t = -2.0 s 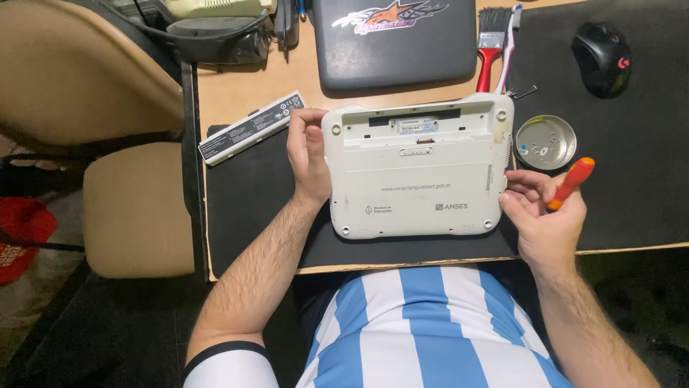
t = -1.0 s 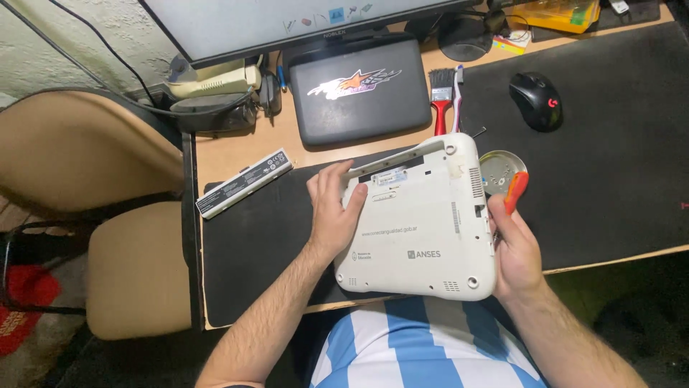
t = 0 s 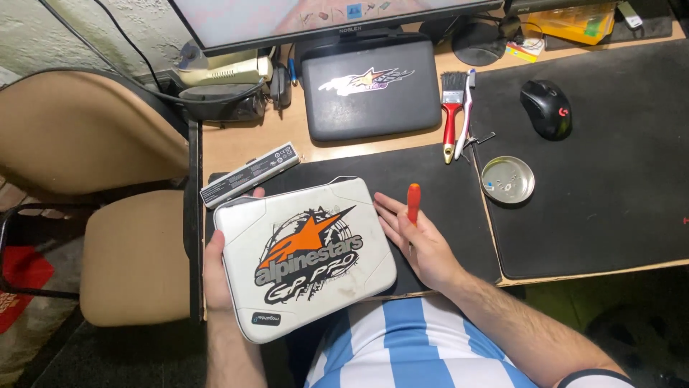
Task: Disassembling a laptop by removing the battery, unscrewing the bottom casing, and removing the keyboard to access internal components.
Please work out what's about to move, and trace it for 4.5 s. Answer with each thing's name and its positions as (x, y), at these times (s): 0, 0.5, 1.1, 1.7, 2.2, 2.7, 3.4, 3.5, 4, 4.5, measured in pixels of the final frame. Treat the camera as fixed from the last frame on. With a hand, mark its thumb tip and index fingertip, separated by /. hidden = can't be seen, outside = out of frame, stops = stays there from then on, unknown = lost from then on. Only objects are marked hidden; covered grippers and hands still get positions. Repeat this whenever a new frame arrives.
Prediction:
white netbook laptop: (305, 257) (368, 242) (400, 235) (402, 237) (407, 237) (393, 187) stops
orange-handled screwdriver: (413, 207) (479, 210) (516, 221) (517, 224) (522, 226) (520, 227) (516, 227) (515, 226) (506, 210) (525, 227)
black laptop keyboard with metal back: hidden hidden hidden hidden hidden (399, 226) (399, 226) (399, 226) (399, 225) (412, 242)
left hand: (227, 237)/(252, 194) (297, 225)/(290, 184) (368, 255)/(361, 207) (341, 316)/(350, 239) (332, 319)/(347, 234) (294, 118)/(315, 165) (339, 194)/(327, 180) (358, 230)/(343, 200) (364, 252)/(346, 211) (349, 255)/(348, 249)
right hand: (397, 214)/(377, 197) (463, 217)/(456, 226) (502, 220)/(493, 227) (530, 221)/(500, 232) (570, 243)/(506, 234) (548, 236)/(501, 237) (502, 222)/(496, 229) (489, 222)/(491, 223) (460, 223)/(489, 219) (472, 239)/(507, 238)

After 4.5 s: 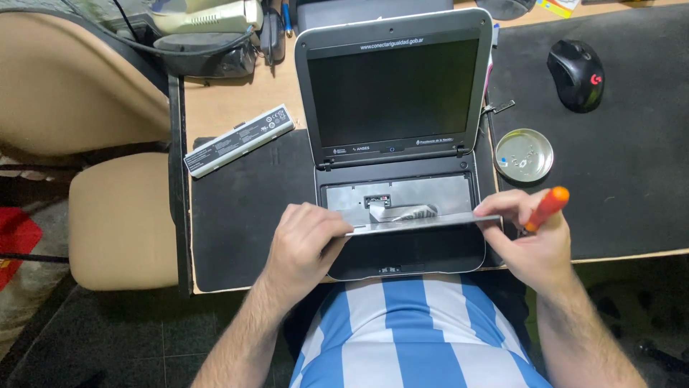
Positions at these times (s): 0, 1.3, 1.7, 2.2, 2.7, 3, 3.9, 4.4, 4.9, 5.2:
orange-handled screwdriver: (544, 212) (456, 186) (381, 166) (376, 169) (374, 168) (373, 170) (394, 170) (393, 168) (435, 154) (503, 191)
black laptop keyboard with metal back: (418, 224) (402, 239) stops
left hand: (348, 234)/(348, 230) (390, 271)/(383, 217) (388, 271)/(381, 225) (388, 273)/(380, 228) (387, 272)/(381, 229) (387, 272)/(381, 230) (386, 272)/(380, 230) (387, 271)/(380, 229) (385, 272)/(373, 237) (391, 273)/(388, 218)
right hand: (482, 222)/(523, 224) (440, 198)/(434, 204) (378, 189)/(380, 137) (373, 192)/(375, 148) (369, 193)/(369, 150) (368, 193)/(367, 152) (390, 191)/(391, 148) (386, 191)/(388, 148) (418, 177)/(435, 115) (480, 209)/(508, 150)

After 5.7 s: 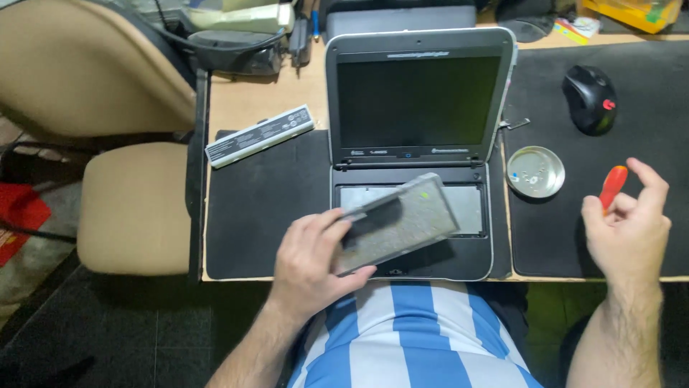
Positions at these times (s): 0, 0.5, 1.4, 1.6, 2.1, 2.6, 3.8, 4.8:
orange-handled screwdriver: (609, 194) (594, 184) (582, 183) stops
long white laptop battery: (259, 136) (259, 136) (259, 107) (259, 100) (261, 90) stops
black laptop keyboard with metal back: (388, 226) (267, 221) (281, 224) (281, 224) (278, 221) (261, 199) stops
left hand: (371, 268)/(346, 221) (288, 246)/(237, 226) (306, 143)/(274, 106) (308, 137)/(273, 97) (303, 202)/(263, 155) (320, 199)/(289, 158) (379, 200)/(349, 142) (366, 205)/(363, 151)
right hand: (593, 201)/(629, 165) (582, 188)/(608, 159) (571, 186)/(602, 163) (570, 186)/(602, 162) (583, 184)/(611, 169) (469, 245)/(471, 213) (453, 241)/(457, 216) (470, 234)/(474, 208)

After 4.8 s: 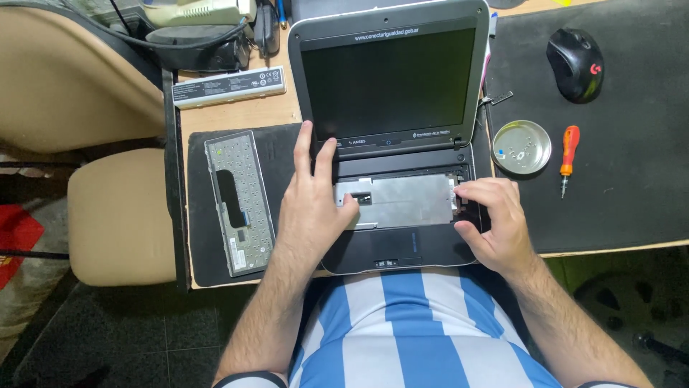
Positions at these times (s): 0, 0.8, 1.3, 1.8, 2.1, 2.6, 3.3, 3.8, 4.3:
black laptop keyboard with metal back: (240, 203) (240, 203) (240, 203) (240, 203) (239, 201) (237, 199) (235, 196) (183, 207) (201, 211)
silver metal cover plate: (390, 203) (381, 213) (362, 231) (308, 214) (240, 199) (243, 200) (224, 194) hidden hidden
left hand: (345, 200)/(337, 145) (317, 216)/(323, 197) (318, 270)/(323, 262) (307, 274)/(273, 242) (268, 230)/(218, 217) (272, 224)/(220, 212) (244, 239)/(221, 210) (169, 239)/(178, 207) (216, 232)/(173, 215)
right hand: (454, 221)/(457, 193) (437, 214)/(443, 175) (417, 196)/(414, 190) (394, 200)/(394, 161) (391, 211)/(389, 174) (394, 211)/(388, 180) (395, 211)/(385, 184) (394, 211)/(382, 185) (392, 212)/(380, 187)

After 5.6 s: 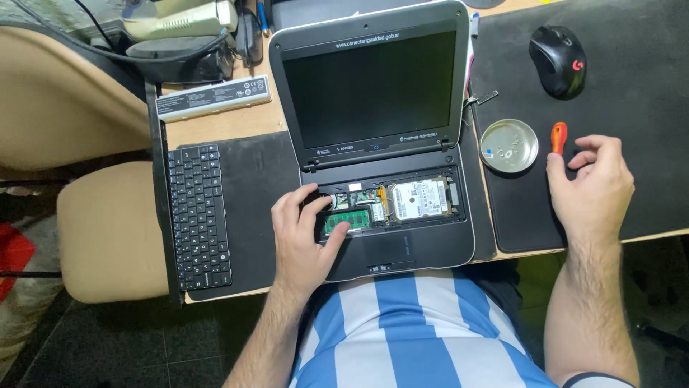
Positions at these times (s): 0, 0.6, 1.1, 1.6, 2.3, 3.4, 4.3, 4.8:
orange-handled screwdriver: (558, 151) (570, 155) (497, 184) (508, 187) (519, 186) (516, 180) (320, 183) (314, 185)
left hand: (345, 222)/(327, 198) (338, 219)/(321, 200) (333, 216)/(310, 190) (296, 191)/(291, 158) (309, 209)/(286, 172) (306, 199)/(291, 159) (307, 216)/(310, 201) (306, 215)/(310, 201)
right hand: (555, 159)/(579, 146) (570, 154)/(563, 158) (502, 186)/(486, 197) (503, 188)/(485, 171) (518, 187)/(491, 180) (507, 177)/(498, 189) (331, 190)/(308, 169) (318, 192)/(298, 177)

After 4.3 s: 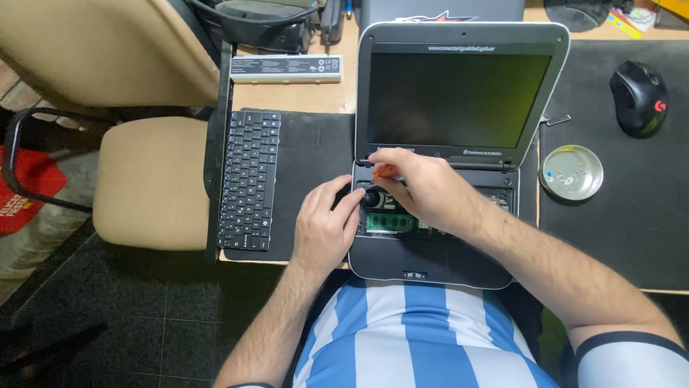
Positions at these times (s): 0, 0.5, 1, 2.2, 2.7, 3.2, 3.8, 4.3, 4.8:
orange-handled screwdriver: (382, 174) (374, 174) (368, 182) (364, 173) (364, 167) (366, 169) (371, 171) (369, 171) (362, 164)
right hand: (390, 182)/(375, 157) (375, 183)/(362, 164) (368, 186)/(356, 170) (363, 170)/(346, 165) (369, 158)/(345, 158) (372, 151)/(349, 156) (361, 168)/(356, 158) (358, 174)/(351, 164) (364, 165)/(350, 157)

